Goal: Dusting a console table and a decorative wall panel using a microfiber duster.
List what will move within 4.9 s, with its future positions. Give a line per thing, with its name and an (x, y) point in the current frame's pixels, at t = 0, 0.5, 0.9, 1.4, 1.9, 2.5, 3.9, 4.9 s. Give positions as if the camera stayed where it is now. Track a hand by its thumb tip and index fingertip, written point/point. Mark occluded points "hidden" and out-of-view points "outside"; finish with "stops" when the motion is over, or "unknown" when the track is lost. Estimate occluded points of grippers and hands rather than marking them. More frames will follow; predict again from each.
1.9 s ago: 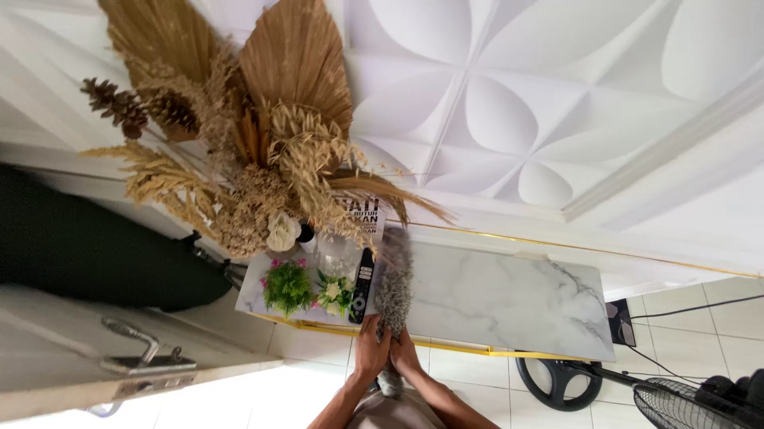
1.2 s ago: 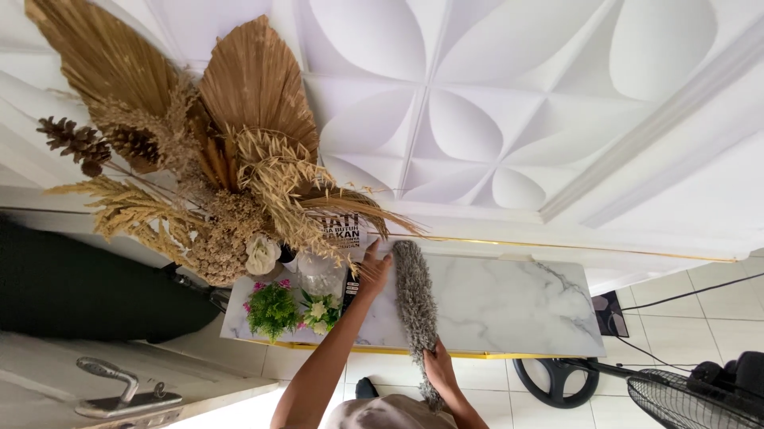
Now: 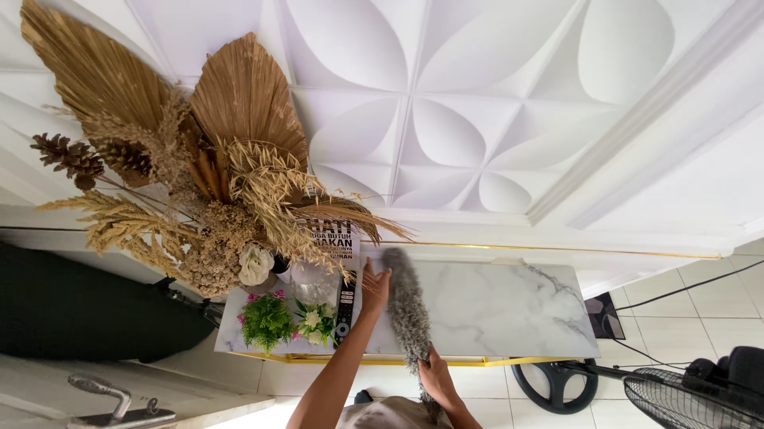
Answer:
grey fluffy microfiber duster: (411, 319) (414, 313) (416, 313) (426, 315) (451, 316) (514, 314) (547, 319) (553, 320)
left hand: (390, 269)/(366, 258) (403, 316)/(393, 295) (402, 319)/(394, 299) (411, 331)/(415, 299) (444, 331)/(436, 302) (506, 332)/(500, 301) (534, 338)/(530, 315) (534, 341)/(529, 315)
right hand: (420, 358)/(426, 340) (422, 351)/(420, 341) (427, 357)/(433, 335) (444, 358)/(443, 335) (475, 353)/(473, 332) (536, 359)/(537, 330) (563, 355)/(559, 335) (572, 355)/(569, 336)

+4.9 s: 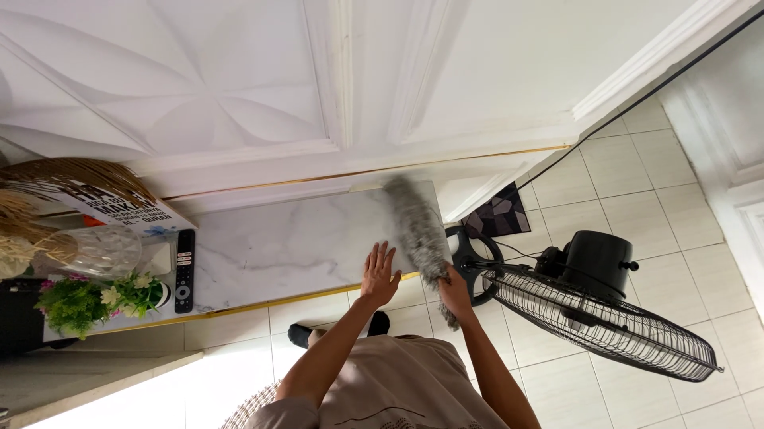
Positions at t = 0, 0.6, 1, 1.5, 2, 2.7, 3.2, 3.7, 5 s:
grey fluffy microfiber duster: (424, 245) (406, 242) (414, 242) (410, 243) (392, 245) (314, 260) (325, 259) (320, 265) (260, 265)
left hand: (399, 271)/(393, 247) (398, 271)/(390, 251) (399, 271)/(394, 246) (397, 275)/(393, 251) (334, 276)/(330, 256) (300, 288)/(292, 271) (291, 286)/(292, 269) (287, 286)/(291, 271) (236, 291)/(232, 279)
right hand: (440, 277)/(441, 258) (426, 275)/(429, 258) (428, 275)/(433, 259) (422, 278)/(428, 261) (400, 280)/(410, 264) (329, 292)/(336, 273) (338, 293)/(341, 277) (334, 297)/(332, 284) (270, 293)/(271, 275)

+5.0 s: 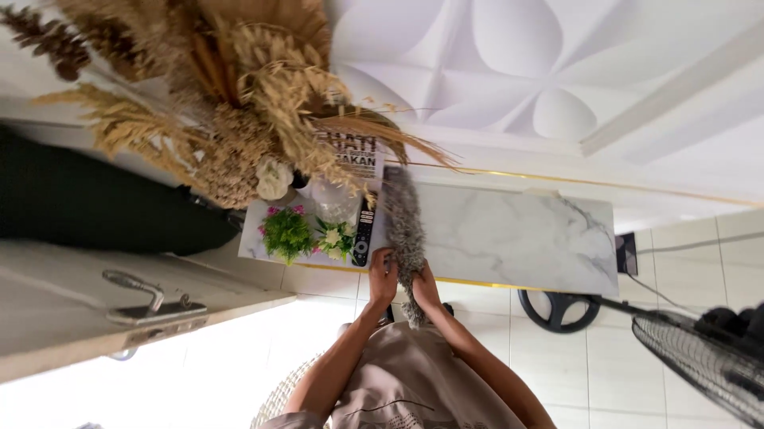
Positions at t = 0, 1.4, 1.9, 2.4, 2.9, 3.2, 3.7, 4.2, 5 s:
grey fluffy microfiber duster: (407, 242) (475, 225) (550, 202) (504, 183) (521, 190) (543, 186) (519, 181) (593, 195) (524, 204)
left hand: (392, 261)/(391, 249) (422, 264)/(422, 259) (422, 262)/(422, 259) (422, 261)/(422, 259) (486, 257)/(485, 246) stops
right hand: (413, 270)/(413, 254) (496, 277)/(502, 254) (583, 231)/(583, 205) (543, 200)/(538, 173) (559, 206)/(554, 185) (586, 202)/(576, 179) (556, 198)/(551, 176) (631, 213)/(627, 191) (563, 214)/(546, 197)

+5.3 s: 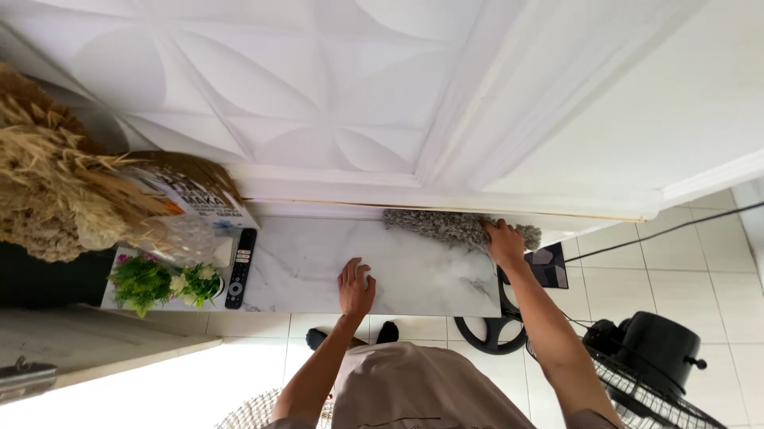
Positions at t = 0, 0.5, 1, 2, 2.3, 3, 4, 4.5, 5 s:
grey fluffy microfiber duster: (461, 229) (368, 226) (457, 254) (425, 278) (412, 285) (310, 290) (277, 277) (289, 288) (350, 293)
left hand: (368, 278)/(367, 268) (367, 276)/(365, 267) (366, 276)/(365, 267) (364, 279)/(364, 269) (325, 287)/(318, 270) (281, 304)/(274, 287) (272, 306)/(258, 296) (298, 316)/(305, 317) (368, 316)/(371, 318)
right hand: (489, 240)/(482, 220) (401, 241)/(392, 219) (476, 275)/(486, 261) (422, 311)/(429, 294) (406, 318)/(409, 303) (322, 314)/(334, 293) (278, 306)/(283, 295) (303, 322)/(306, 307) (385, 340)/(384, 331)

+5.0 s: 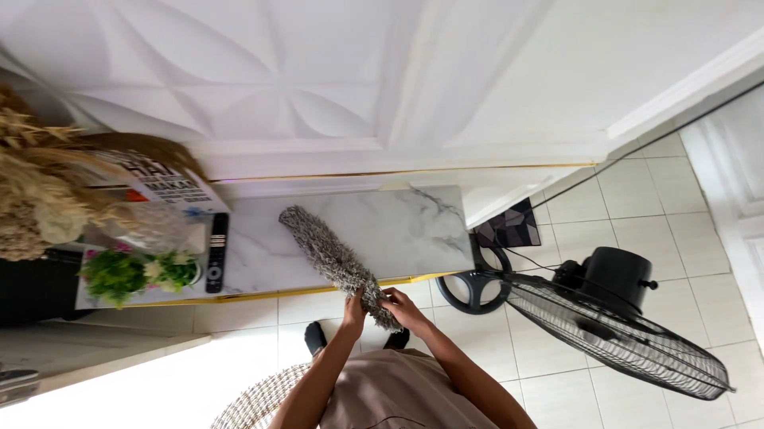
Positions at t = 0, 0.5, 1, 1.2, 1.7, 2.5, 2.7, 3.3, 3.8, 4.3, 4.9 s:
grey fluffy microfiber duster: (340, 265) (419, 250) (432, 253) (403, 247) (434, 241) (328, 258) (292, 261) (279, 254) (370, 251) (337, 265) (338, 266)
left hand: (362, 285)/(365, 287) (418, 274)/(433, 279) (429, 281)/(436, 281) (408, 281)/(409, 278) (432, 265)/(446, 264) (338, 294)/(334, 300) (304, 296)/(300, 300) (299, 281)/(289, 251) (354, 277)/(372, 257) (331, 287)/(338, 261) (330, 271)/(330, 258)
right hand: (380, 301)/(379, 294) (437, 294)/(436, 288) (430, 269)/(441, 243) (404, 271)/(407, 244) (429, 258)/(437, 233) (326, 282)/(323, 254) (290, 284)/(286, 257) (297, 270)/(298, 250) (387, 265)/(393, 246) stops

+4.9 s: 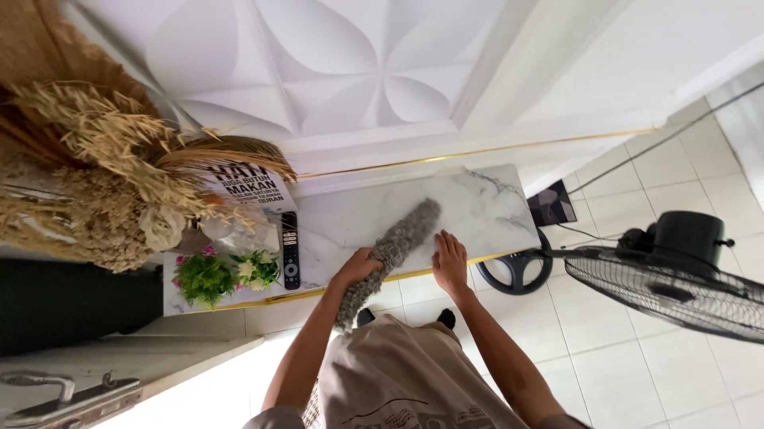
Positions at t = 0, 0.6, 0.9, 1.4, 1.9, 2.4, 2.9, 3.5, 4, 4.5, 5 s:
grey fluffy microfiber duster: (386, 256) (363, 254) (352, 264) (335, 264) (379, 257) (436, 254) (504, 244) (519, 239) (512, 235) (491, 238) (503, 233)
left hand: (379, 261)/(376, 248) (359, 264)/(358, 260) (341, 281)/(341, 277) (332, 275)/(333, 274) (375, 262)/(377, 260) (430, 258)/(431, 258) (492, 254)/(490, 250) (468, 261)/(462, 245) stops
right hand: (436, 252)/(438, 232) (436, 256)/(439, 236) (441, 254)/(443, 235) (439, 258)/(442, 239) (439, 261)/(443, 239) (459, 271)/(452, 260) (509, 253)/(516, 228) (521, 244)/(520, 232) (512, 245)/(520, 226) (495, 244)/(491, 240) (505, 239)/(501, 233)

